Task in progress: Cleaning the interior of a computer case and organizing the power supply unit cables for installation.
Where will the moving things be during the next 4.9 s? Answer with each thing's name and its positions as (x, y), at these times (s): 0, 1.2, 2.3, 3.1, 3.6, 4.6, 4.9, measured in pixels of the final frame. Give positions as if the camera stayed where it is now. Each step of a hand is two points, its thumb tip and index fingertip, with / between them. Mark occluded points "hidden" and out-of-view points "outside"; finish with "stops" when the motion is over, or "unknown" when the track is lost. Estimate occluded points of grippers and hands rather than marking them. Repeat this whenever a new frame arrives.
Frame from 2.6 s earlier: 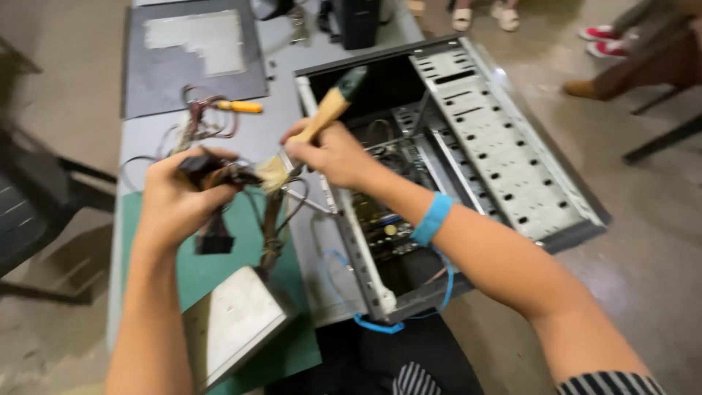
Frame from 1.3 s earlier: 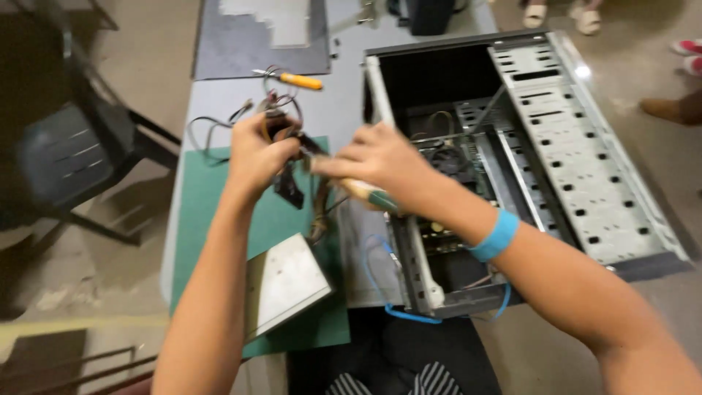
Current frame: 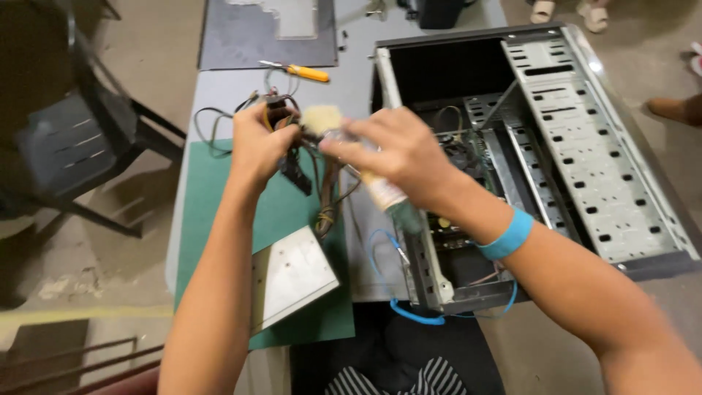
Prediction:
wooden paintbrush with green tip: (364, 170) (400, 115) (383, 189) (359, 181) (386, 136) (382, 112) (449, 68)
power supply cable bundle with connectors: (296, 137) (290, 140) (288, 141) (292, 142) (288, 142) (297, 156) (304, 143)
left hand: (299, 133)/(300, 124) (292, 157)/(300, 125) (291, 145)/(289, 118) (293, 141)/(296, 118) (289, 152)/(290, 118) (270, 198)/(272, 159) (294, 168)/(288, 137)
right hand: (342, 155)/(328, 144) (365, 131)/(360, 123) (356, 177)/(332, 162) (340, 184)/(322, 173) (362, 165)/(353, 160) (357, 123)/(354, 132) (422, 57)/(415, 58)

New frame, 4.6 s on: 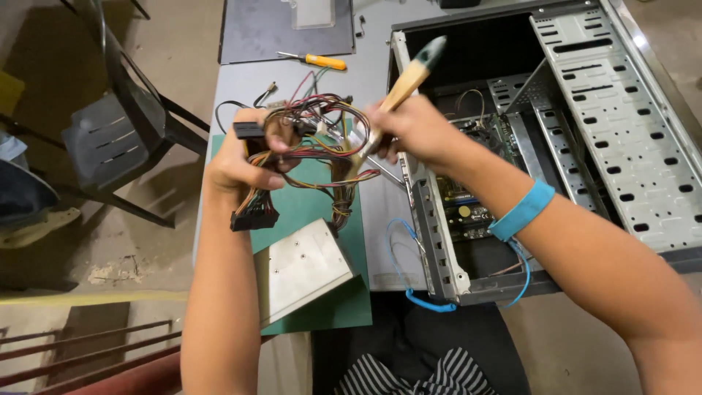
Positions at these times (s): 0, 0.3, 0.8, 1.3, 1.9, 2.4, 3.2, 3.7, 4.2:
wooden paintbrush with green tip: (393, 101) (460, 52) (444, 61) (410, 87) (420, 92) (357, 172) (442, 79) (403, 107) (409, 105)
power supply cable bundle with connectors: (307, 148) (314, 135) (316, 145) (329, 147) (317, 157) (307, 155) (339, 137) (337, 145) (325, 148)
left hand: (282, 190)/(282, 152) (304, 160)/(298, 129) (311, 151)/(311, 129) (321, 152)/(335, 120) (309, 124)/(295, 143) (266, 93)/(271, 129) (324, 128)/(322, 109) (326, 133)/(323, 114) (294, 150)/(301, 127)
right hand: (367, 113)/(365, 122) (431, 42)/(424, 43) (399, 60)/(398, 45) (369, 93)/(368, 71) (382, 91)/(387, 86) (351, 184)/(341, 170) (410, 71)/(396, 55) (372, 112)/(376, 131) (385, 110)/(391, 130)

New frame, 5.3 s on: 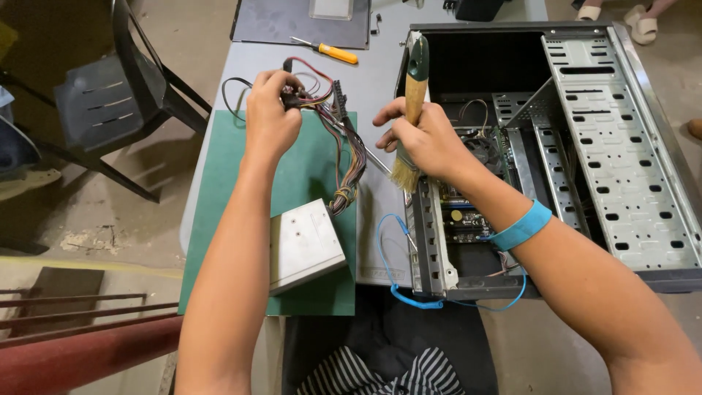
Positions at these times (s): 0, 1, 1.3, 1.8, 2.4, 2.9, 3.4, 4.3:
wooden paintbrush with green tip: (412, 112) (409, 116) (416, 112) (430, 104) (447, 97) (407, 124) (368, 158) (383, 133)
power supply cable bundle with connectors: (329, 118) (349, 123) (348, 122) (355, 118) (358, 119) (349, 133) stops
left hand: (281, 112)/(301, 92) (346, 107)/(350, 95) (325, 106)/(334, 99) (358, 142)/(353, 94) (347, 126)/(352, 99) (331, 96)/(338, 91) (336, 96)/(341, 96) (326, 96)/(330, 99)
right hand: (398, 128)/(376, 128) (367, 119)/(372, 112) (378, 111)/(379, 109) (395, 105)/(391, 113) (405, 97)/(410, 106) (383, 145)/(363, 148) (371, 166)/(344, 167) (359, 142)/(362, 143)

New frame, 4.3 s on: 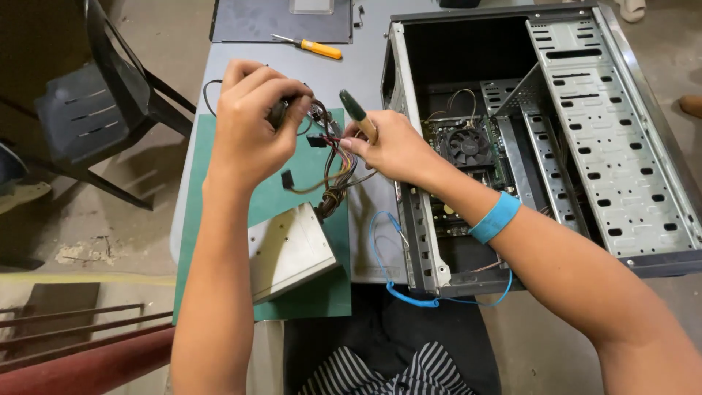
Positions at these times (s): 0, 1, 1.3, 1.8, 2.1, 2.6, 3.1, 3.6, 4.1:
wooden paintbrush with green tip: (367, 129) (428, 89) (434, 103) (414, 93) (401, 97) (362, 182) (363, 188) stops
power supply cable bundle with connectors: (329, 137) (335, 157) (330, 166) (314, 152) (312, 145) (327, 140) (333, 129) (329, 120) (332, 113)
left hand: (303, 97)/(307, 99) (271, 117)/(269, 106) (265, 112)/(265, 107) (273, 102)/(272, 95) (275, 101)/(273, 96) (300, 103)/(299, 98) (349, 117)/(341, 56) (340, 155)/(309, 56) (321, 117)/(295, 45)
right hand: (343, 141)/(347, 142) (395, 74)/(387, 102) (391, 107)/(399, 151) (402, 52)/(397, 76) (403, 57)/(383, 81) (355, 174)/(346, 114) (349, 137)/(344, 133) (376, 126)/(381, 128) (371, 125)/(369, 88)

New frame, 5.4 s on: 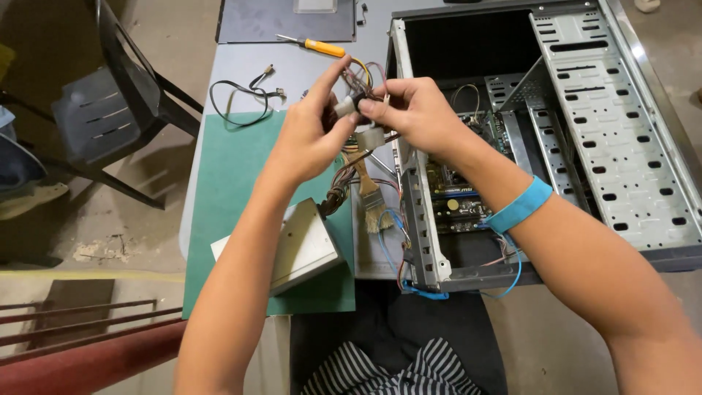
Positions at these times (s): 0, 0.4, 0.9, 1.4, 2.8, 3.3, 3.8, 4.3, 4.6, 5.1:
power supply cable bundle with connectors: (353, 115) (356, 106) (339, 102) (350, 98) (345, 104) (353, 103) (361, 108) (357, 117) (364, 96) (360, 96)
left hand: (351, 118)/(347, 57) (342, 114)/(332, 107) (322, 85)/(304, 60) (346, 107)/(329, 71) (313, 81)/(318, 76) (329, 83)/(330, 84) (346, 95)/(346, 92) (352, 94)/(355, 93) (339, 81)/(339, 84) (363, 121)/(345, 67)
right hand: (361, 107)/(362, 112) (374, 75)/(383, 99) (354, 113)/(354, 96) (369, 94)/(380, 87) (377, 87)/(368, 76) (396, 108)/(370, 55) (385, 109)/(367, 72) (364, 110)/(367, 112) (406, 43)/(428, 62) (389, 95)/(403, 102)

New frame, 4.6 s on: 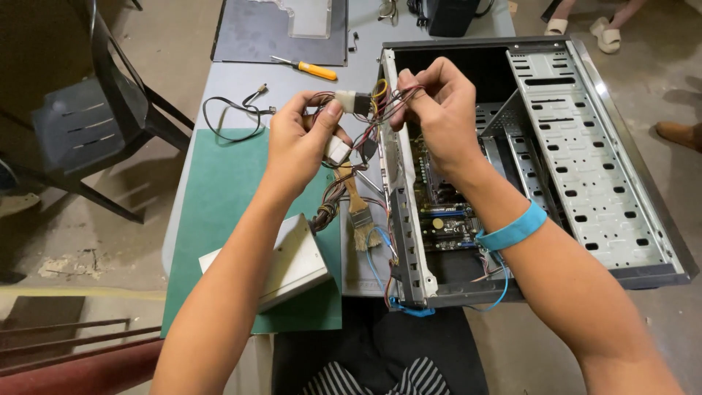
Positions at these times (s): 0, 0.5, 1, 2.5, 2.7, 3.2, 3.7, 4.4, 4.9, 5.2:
power supply cable bundle with connectors: (360, 118) (356, 118) (358, 129) (362, 112) (359, 113) (348, 109) (344, 116) (339, 121) (330, 122) (326, 125)
left hand: (337, 104)/(336, 107) (358, 142)/(342, 91) (369, 160)/(365, 103) (308, 104)/(304, 95) (316, 107)/(310, 97) (361, 150)/(350, 104) (328, 119)/(321, 123) (338, 136)/(336, 128) (336, 131)/(324, 111) (317, 115)/(303, 134)
right hand: (401, 73)/(421, 91) (384, 119)/(396, 126) (370, 140)/(374, 138) (418, 64)/(399, 90) (407, 73)/(394, 101) (390, 87)/(362, 91) (398, 120)/(410, 131) (383, 87)/(418, 64) (376, 106)/(388, 96) (370, 112)/(395, 102)

